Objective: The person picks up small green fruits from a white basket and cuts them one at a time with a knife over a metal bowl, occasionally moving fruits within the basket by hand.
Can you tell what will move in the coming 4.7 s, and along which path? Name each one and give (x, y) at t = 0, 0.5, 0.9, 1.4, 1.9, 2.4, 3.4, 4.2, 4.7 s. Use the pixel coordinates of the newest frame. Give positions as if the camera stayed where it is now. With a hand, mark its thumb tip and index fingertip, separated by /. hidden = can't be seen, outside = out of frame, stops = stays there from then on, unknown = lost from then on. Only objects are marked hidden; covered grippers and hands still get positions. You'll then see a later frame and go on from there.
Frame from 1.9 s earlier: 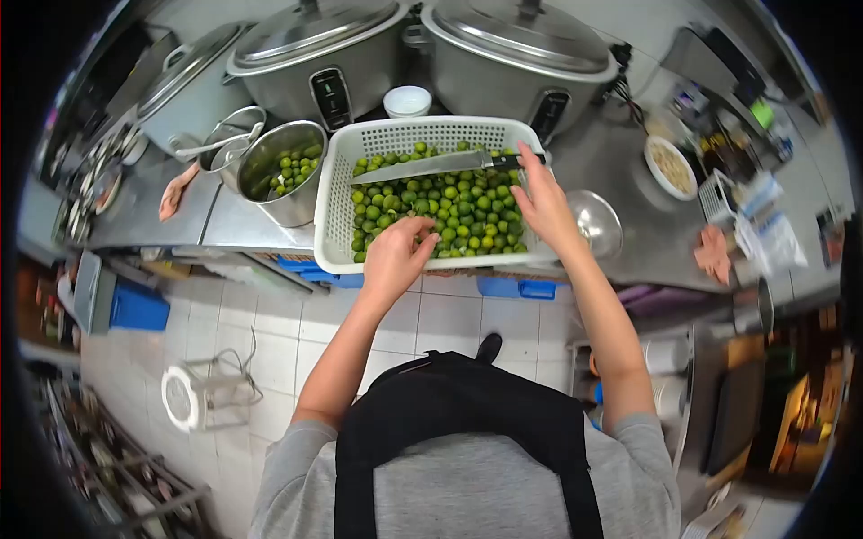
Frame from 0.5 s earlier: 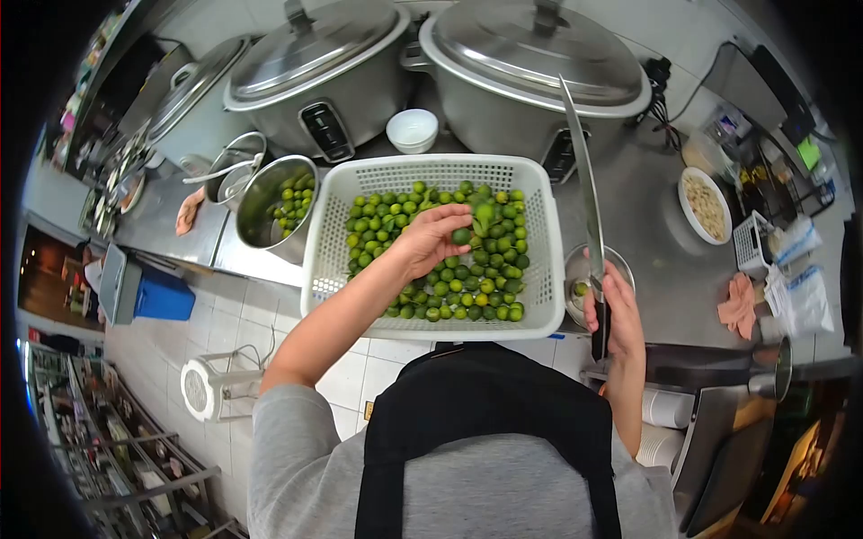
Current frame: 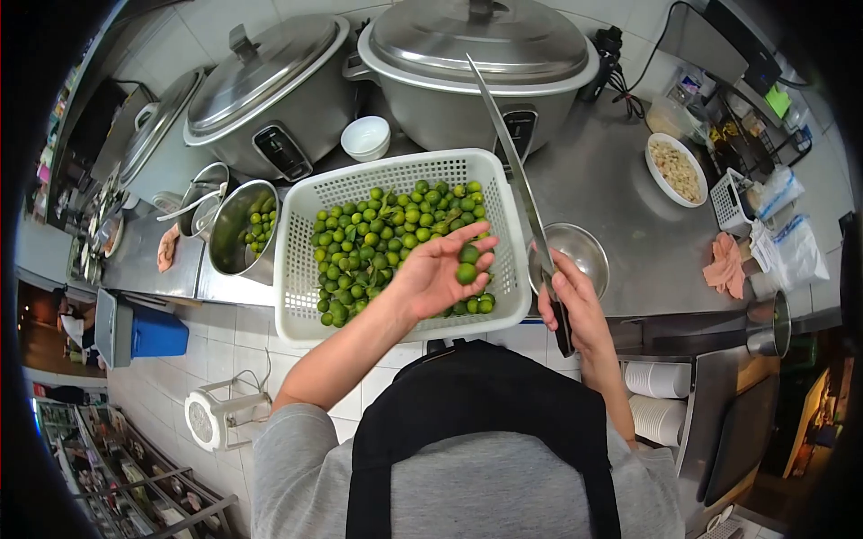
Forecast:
long kitchen knife with black handle: (529, 205) (561, 208) (503, 201) (580, 205) (502, 202) (536, 218) (547, 208) (581, 194) (502, 198)
small green lime: (469, 253) (545, 261) (553, 262) (558, 249) (559, 253) (560, 249) hidden hidden hidden
small green lime: (465, 274) (495, 272) (518, 270) (524, 256) (524, 257) (523, 259) (540, 256) (557, 252) (557, 252)
left hand: (464, 238)/(488, 226) (547, 272)/(552, 238) (544, 279)/(549, 257) (556, 259)/(556, 239) (551, 255)/(553, 243) (554, 259)/(555, 238) (540, 250)/(544, 237) (548, 252)/(556, 239) (547, 254)/(552, 244)
right hand: (556, 272)/(538, 249) (581, 293)/(565, 258) (558, 303)/(564, 256) (591, 272)/(586, 242) (562, 295)/(577, 247) (573, 297)/(585, 259) (572, 295)/(575, 251) (587, 270)/(573, 240) (557, 291)/(571, 243)

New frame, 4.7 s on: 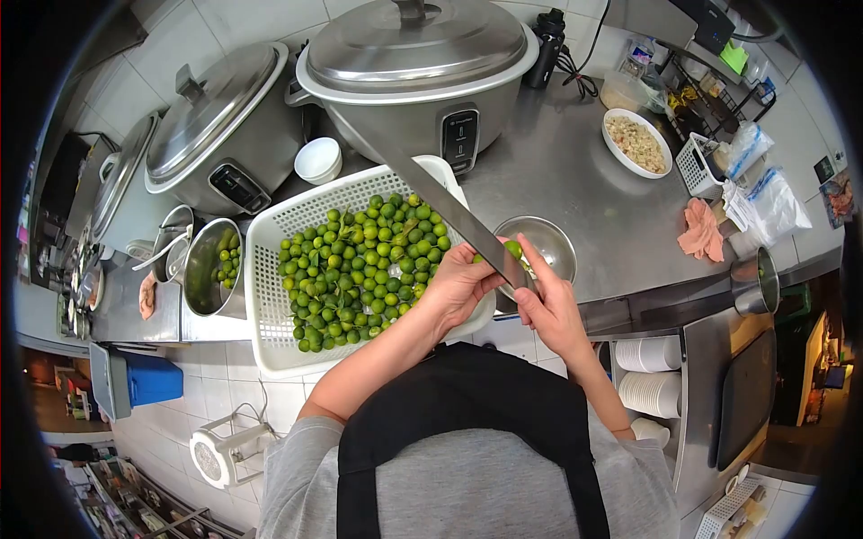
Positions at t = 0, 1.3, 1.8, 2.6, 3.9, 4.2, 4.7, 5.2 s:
long kitchen knife with black handle: (445, 205) (526, 215) (521, 230) (523, 211) (539, 190) (491, 201) (502, 227) (503, 219)
small green lime: hidden hidden hidden (420, 229) (524, 243) (528, 242) (514, 233) (460, 225)
left hand: (500, 253)/(506, 242) (182, 287)/(187, 275) (347, 321)/(357, 300) (410, 228)/(428, 229) (516, 242)/(523, 235) (516, 244)/(521, 238) (501, 240)/(507, 232) (466, 240)/(461, 212)
right hand: (512, 291)/(524, 239) (549, 270)/(545, 247) (539, 276)/(537, 250) (544, 270)/(535, 246) (555, 254)/(540, 230) (533, 275)/(538, 235) (543, 304)/(556, 266) (531, 286)/(526, 251)

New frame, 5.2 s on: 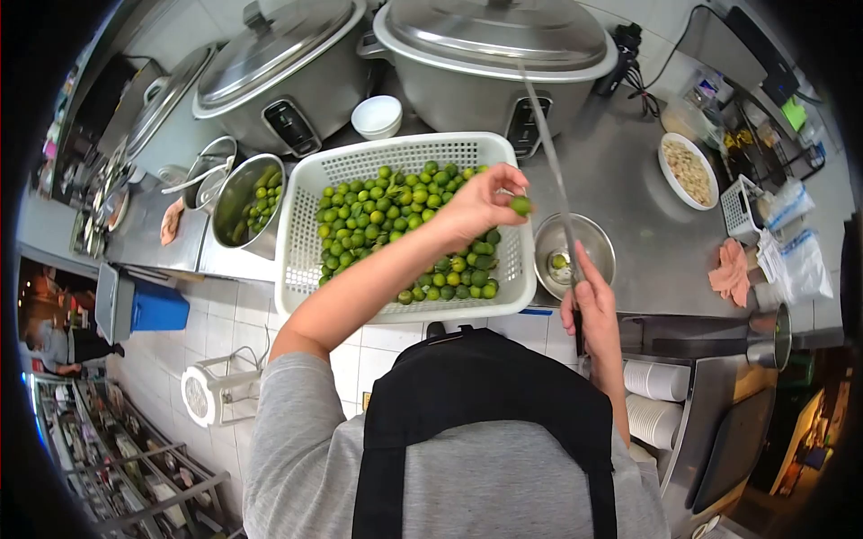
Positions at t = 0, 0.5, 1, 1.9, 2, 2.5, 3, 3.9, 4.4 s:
long kitchen knife with black handle: (564, 209) (564, 218) (559, 212) (582, 198) (574, 197) (543, 204) (565, 210) (574, 221) (595, 239)
small green lime: hidden hidden hidden (569, 234) (569, 236) (558, 215) (445, 162) hidden hidden
small green lime: hidden hidden hidden (535, 248) (538, 250) (523, 235) (432, 196) hidden hidden
left hand: (524, 221)/(525, 192) (427, 269)/(431, 259) (445, 264)/(446, 248) (567, 237)/(572, 225) (565, 239)/(572, 225) (547, 214)/(552, 210) (433, 158)/(456, 152) (412, 265)/(430, 245) (416, 266)/(421, 247)
right hand: (579, 279)/(578, 246) (578, 277)/(576, 249) (574, 274)/(569, 246) (591, 263)/(587, 234) (587, 265)/(585, 233) (574, 289)/(593, 252) (575, 279)/(577, 246) (585, 273)/(585, 250) (601, 287)/(602, 264)

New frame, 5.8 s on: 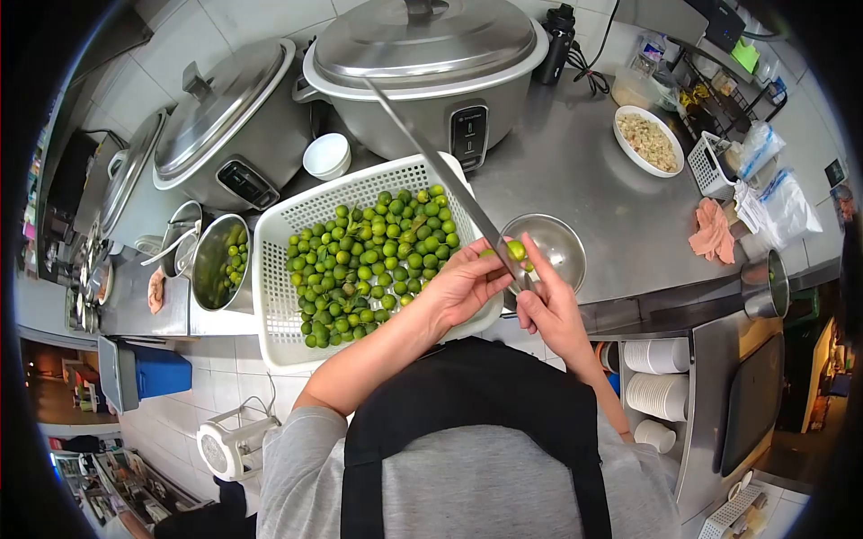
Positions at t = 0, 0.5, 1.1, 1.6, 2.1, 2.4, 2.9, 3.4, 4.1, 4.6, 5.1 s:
long kitchen knife with black handle: (467, 199) (497, 237) (495, 218) (539, 231) (457, 205) (431, 207) (514, 240) (530, 242) (538, 217) (544, 245) (565, 229)
small green lime: (515, 251) (504, 230) (488, 226) hidden hidden hidden hidden hidden hidden hidden hidden
small green lime: (485, 255) (478, 254) (472, 251) (223, 273) (452, 230) (494, 246) (537, 244) (565, 259) hidden hidden hidden
left hand: (501, 250)/(512, 242) (487, 231)/(494, 225) (478, 229)/(481, 221) (221, 269)/(213, 261) (431, 232)/(446, 218) (482, 249)/(488, 239) (526, 247)/(525, 239) (560, 268)/(551, 259) (205, 264)/(201, 255) (409, 308)/(405, 273) (396, 286)/(402, 280)
right hand: (516, 293)/(526, 240) (542, 312)/(563, 269) (538, 294)/(543, 249) (553, 282)/(556, 251) (504, 283)/(502, 233) (495, 293)/(508, 235) (569, 312)/(578, 261) (584, 302)/(584, 257) (563, 269)/(556, 243) (543, 283)/(544, 250) (589, 290)/(591, 257)

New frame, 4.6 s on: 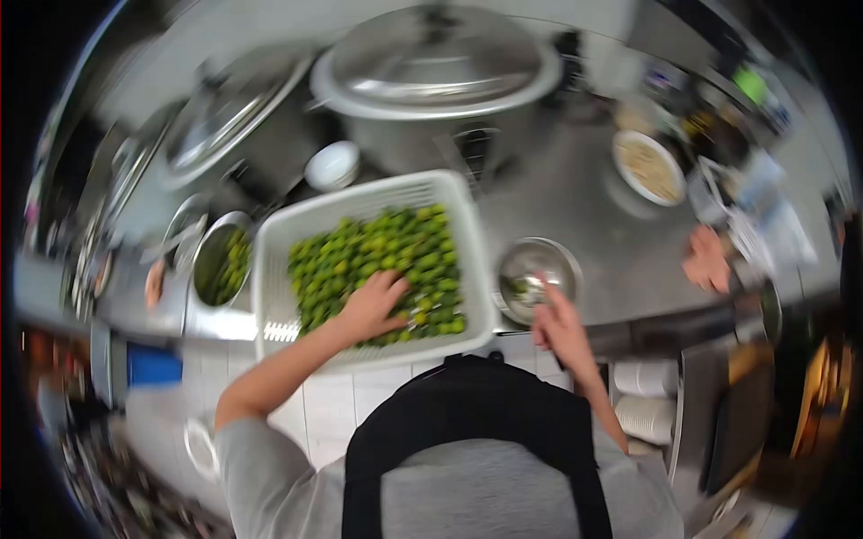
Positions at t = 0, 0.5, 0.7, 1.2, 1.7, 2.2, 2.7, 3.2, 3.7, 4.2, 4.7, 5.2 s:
long kitchen knife with black handle: (539, 269) (561, 256) (604, 269) (619, 277) (554, 236) (625, 283) (669, 469) (665, 533) (615, 472) (513, 312) (510, 250) (554, 294)
small green lime: hidden hidden hidden (435, 222) (533, 274) (542, 308) (622, 447) (636, 512) (586, 470) (533, 344) (523, 293) (546, 273)
small green lime: hidden hidden hidden (413, 242) (499, 296) (520, 332) (597, 458) (612, 522) (561, 487) (500, 354) (498, 304) (527, 308)
left hand: (405, 322)/(404, 288) (394, 299)/(400, 294) (399, 272)/(401, 259) (435, 215)/(452, 207) (523, 273)/(530, 261) (538, 295)/(554, 290) (629, 442)/(638, 438) (636, 516)/(644, 503) (581, 475)/(586, 460) (523, 352)/(521, 338) (518, 299)/(517, 285) (544, 277)/(540, 264)
right hand: (536, 306)/(539, 274) (580, 315)/(585, 283) (613, 324)/(608, 299) (623, 336)/(619, 310) (584, 314)/(576, 281) (622, 350)/(624, 318) (643, 504)/(657, 473) outside/(653, 531) (611, 508)/(621, 477) (539, 392)/(546, 341) (544, 320)/(533, 282) (577, 284)/(556, 295)

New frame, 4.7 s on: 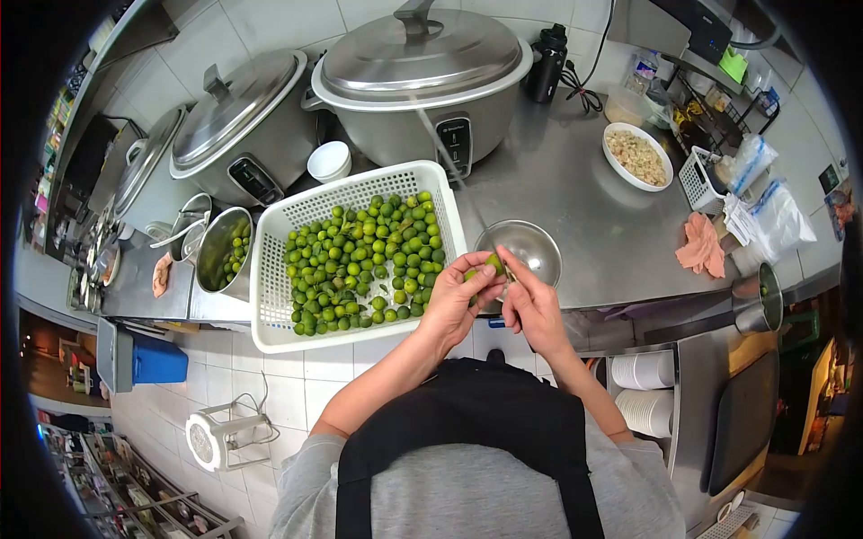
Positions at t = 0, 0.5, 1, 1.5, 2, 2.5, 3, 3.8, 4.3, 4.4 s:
long kitchen knife with black handle: (476, 218) (517, 255) (563, 301) (625, 457) (667, 504) (618, 523) (560, 487) (584, 310) (534, 228) (540, 255)
small green lime: (495, 264) (520, 248) (568, 363) (600, 468) (645, 516) hidden hidden hidden hidden hidden
small green lime: (471, 275) (502, 281) (534, 348) (588, 470) (634, 518) (592, 522) (537, 497) (517, 378) (517, 279) (525, 272)
left hand: (489, 269)/(489, 257) (517, 250)/(515, 239) (544, 323)/(547, 314) (603, 471)/(606, 458) (643, 523)/(645, 510) (607, 509)/(609, 506) (550, 480)/(553, 479) (509, 389)/(512, 363) (511, 286)/(506, 268) (520, 279)/(515, 264)
right hand: (510, 284)/(502, 251) (548, 254)/(530, 267) (582, 370)/(585, 324) (616, 505)/(627, 472) outside/(657, 518) outside/(633, 518) (572, 518)/(575, 488) (594, 349)/(575, 321) (565, 269)/(540, 249) (566, 288)/(539, 259)

